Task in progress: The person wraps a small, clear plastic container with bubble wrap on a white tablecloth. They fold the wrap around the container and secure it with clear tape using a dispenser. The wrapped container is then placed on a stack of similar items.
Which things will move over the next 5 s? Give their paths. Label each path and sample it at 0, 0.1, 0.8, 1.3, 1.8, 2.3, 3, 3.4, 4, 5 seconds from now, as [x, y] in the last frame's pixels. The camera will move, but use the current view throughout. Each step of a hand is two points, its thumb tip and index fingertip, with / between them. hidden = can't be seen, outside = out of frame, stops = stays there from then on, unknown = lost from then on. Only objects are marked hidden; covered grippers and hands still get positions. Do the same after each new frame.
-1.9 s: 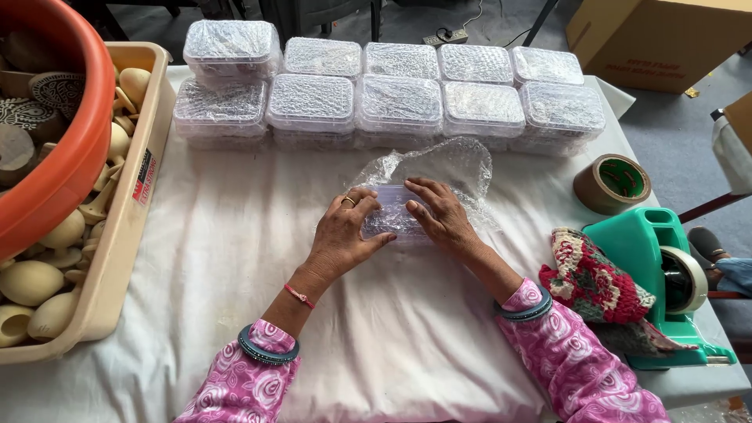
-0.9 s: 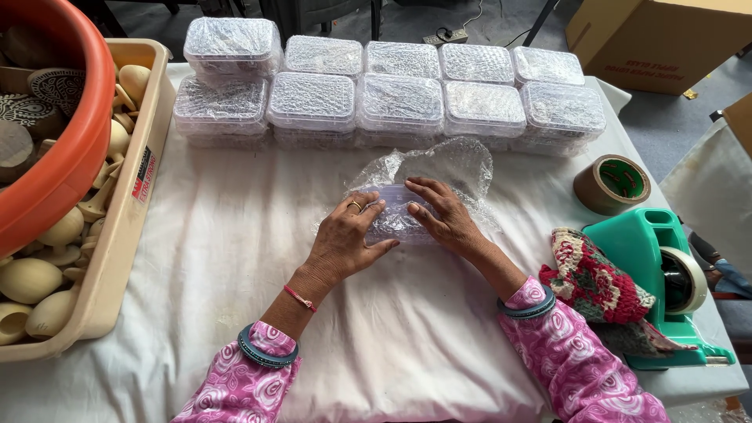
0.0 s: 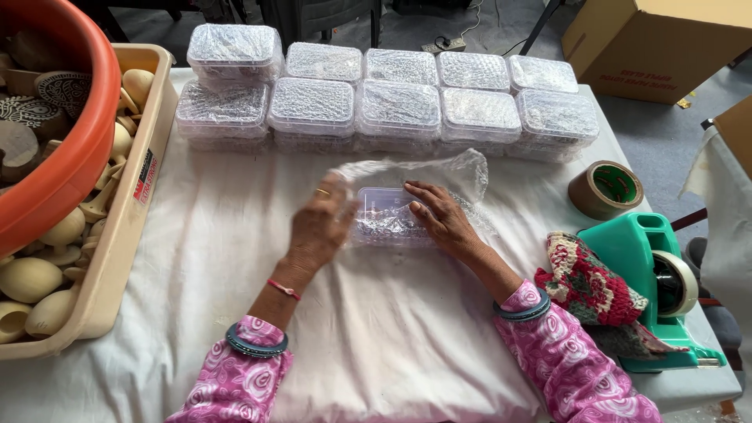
bubble wrap sheet: [411, 197] [402, 199] [397, 196] [393, 199] [395, 208] [402, 212] [408, 215] [409, 216] [406, 217] [394, 217]
left hand: [360, 203]/[344, 187] [324, 190]/[294, 157] [401, 237]/[410, 215] [397, 235]/[399, 215] [399, 240]/[397, 220] [364, 222]/[372, 217] [394, 241]/[393, 210] [393, 242]/[393, 212] [394, 242]/[390, 219] [386, 228]/[380, 211]
right hand: [414, 205]/[407, 186] [413, 205]/[407, 185] [417, 179]/[421, 145] [412, 166]/[414, 165] [409, 219]/[408, 214] [429, 222]/[427, 215] [444, 239]/[440, 223] [447, 234]/[453, 233] [433, 242]/[444, 215] [413, 218]/[410, 200]

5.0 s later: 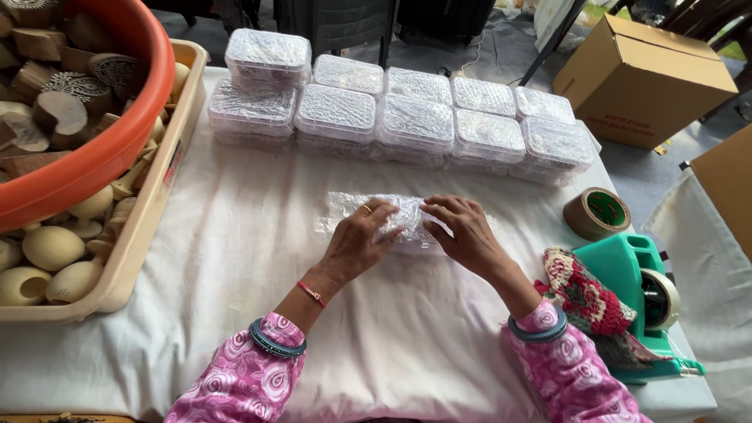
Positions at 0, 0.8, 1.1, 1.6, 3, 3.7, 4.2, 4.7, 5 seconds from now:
left hand: [400, 232]/[394, 215] [405, 238]/[395, 202] [408, 235]/[397, 198] [386, 206]/[391, 197] [384, 217]/[396, 196] [399, 219]/[403, 201] [391, 210]/[394, 209] [378, 214]/[389, 199] [376, 214]/[386, 197]
right hand: [425, 224]/[423, 208] [449, 213]/[453, 210] [455, 196]/[458, 197] [438, 218]/[448, 191] [439, 213]/[443, 204] [435, 215]/[448, 217] [434, 215]/[446, 216] [444, 221]/[445, 206] [421, 233]/[428, 207]

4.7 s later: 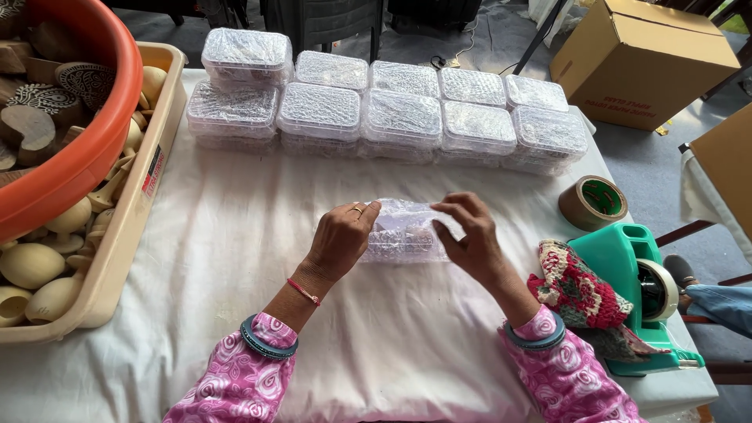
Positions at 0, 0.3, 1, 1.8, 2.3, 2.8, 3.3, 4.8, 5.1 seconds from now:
small clear plastic container: [402, 230] [401, 232] [402, 232] [395, 232] [393, 235] [397, 236] [394, 229] [385, 226] [396, 223]
bubble wrap sheet: [404, 228] [402, 228] [404, 230] [395, 234] [390, 234] [399, 236] [397, 228] [388, 225] [397, 220]
left hand: [365, 217]/[376, 202] [364, 217]/[373, 199] [382, 219]/[381, 215] [397, 252]/[391, 249] [411, 294]/[412, 250] [380, 265]/[403, 244] [383, 243]/[400, 223] [369, 244]/[373, 243] [367, 244]/[374, 237]
right hand: [433, 222]/[433, 207] [409, 235]/[415, 208] [430, 216]/[430, 214] [431, 220]/[434, 217] [428, 227]/[423, 221] [417, 243]/[419, 241] [408, 246]/[410, 242] [400, 268]/[394, 219] [401, 259]/[383, 225]

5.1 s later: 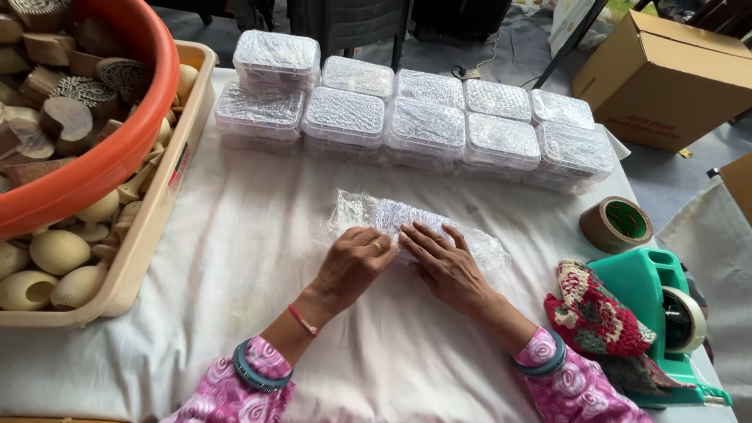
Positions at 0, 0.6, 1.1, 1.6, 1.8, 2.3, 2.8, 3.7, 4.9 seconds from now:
left hand: [383, 253]/[390, 246] [391, 251]/[396, 233] [398, 260]/[399, 237] [408, 266]/[403, 232] [412, 279]/[415, 238] [408, 275]/[406, 236] [410, 273]/[406, 236] [386, 270]/[381, 237] [342, 228]/[343, 210]
right hand: [417, 269]/[400, 234] [416, 265]/[405, 239] [412, 268]/[408, 237] [417, 268]/[431, 227] [419, 271]/[427, 234] [415, 269]/[423, 235] [419, 268]/[421, 235] [418, 268]/[423, 243] [405, 264]/[399, 246]

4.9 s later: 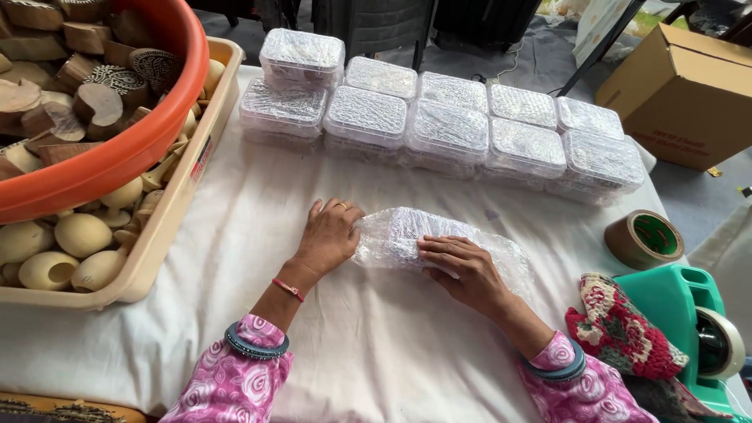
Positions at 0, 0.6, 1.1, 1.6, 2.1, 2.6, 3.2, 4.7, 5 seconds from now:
small clear plastic container: [429, 241] [418, 244] [407, 246] [405, 248] [402, 249] [404, 246] [406, 248] [433, 242] [439, 238]
bubble wrap sheet: [435, 242] [425, 244] [421, 246] [420, 248] [418, 250] [423, 248] [429, 252] [449, 246] [456, 242]
left hand: [362, 232]/[365, 214] [364, 210]/[354, 204] [366, 230]/[370, 204] [364, 228]/[372, 211] [360, 222]/[367, 213] [379, 238]/[370, 209] [350, 207]/[366, 211] [383, 208]/[384, 207] [396, 194]/[396, 193]
right hand: [425, 272]/[420, 254] [418, 269]/[416, 237] [384, 221]/[384, 201] [389, 211]/[386, 205] [379, 262]/[377, 234] [378, 242]/[380, 229] [375, 254]/[377, 249] [406, 238]/[418, 201] [409, 253]/[427, 206]

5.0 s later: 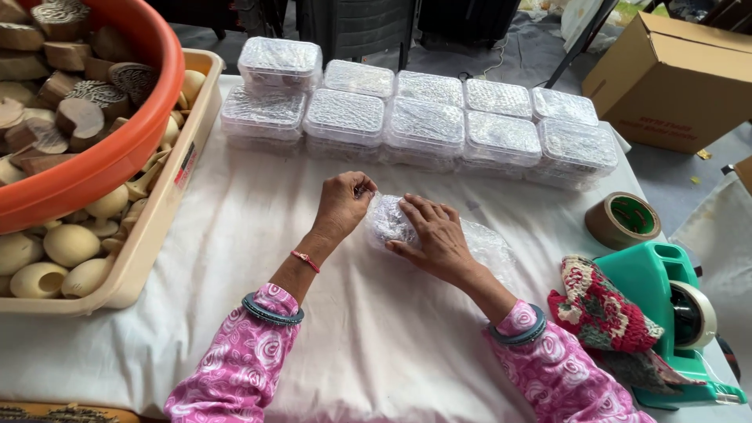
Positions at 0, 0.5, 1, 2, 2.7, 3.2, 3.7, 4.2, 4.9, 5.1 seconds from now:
left hand: [373, 190]/[373, 190] [406, 204]/[402, 196] [375, 177]/[377, 168] [398, 214]/[378, 186] [382, 204]/[380, 192] [375, 201]/[374, 195] [375, 188]/[372, 189] [396, 190]/[385, 215] [340, 189]/[347, 185] [373, 236]/[373, 198]
right hand: [388, 247]/[404, 200] [389, 249]/[408, 189] [400, 227]/[399, 221] [405, 204]/[399, 173] [418, 220]/[421, 204] [418, 222]/[420, 205] [411, 228]/[414, 207] [410, 228]/[414, 204] [397, 245]/[403, 241] [400, 244]/[405, 241]

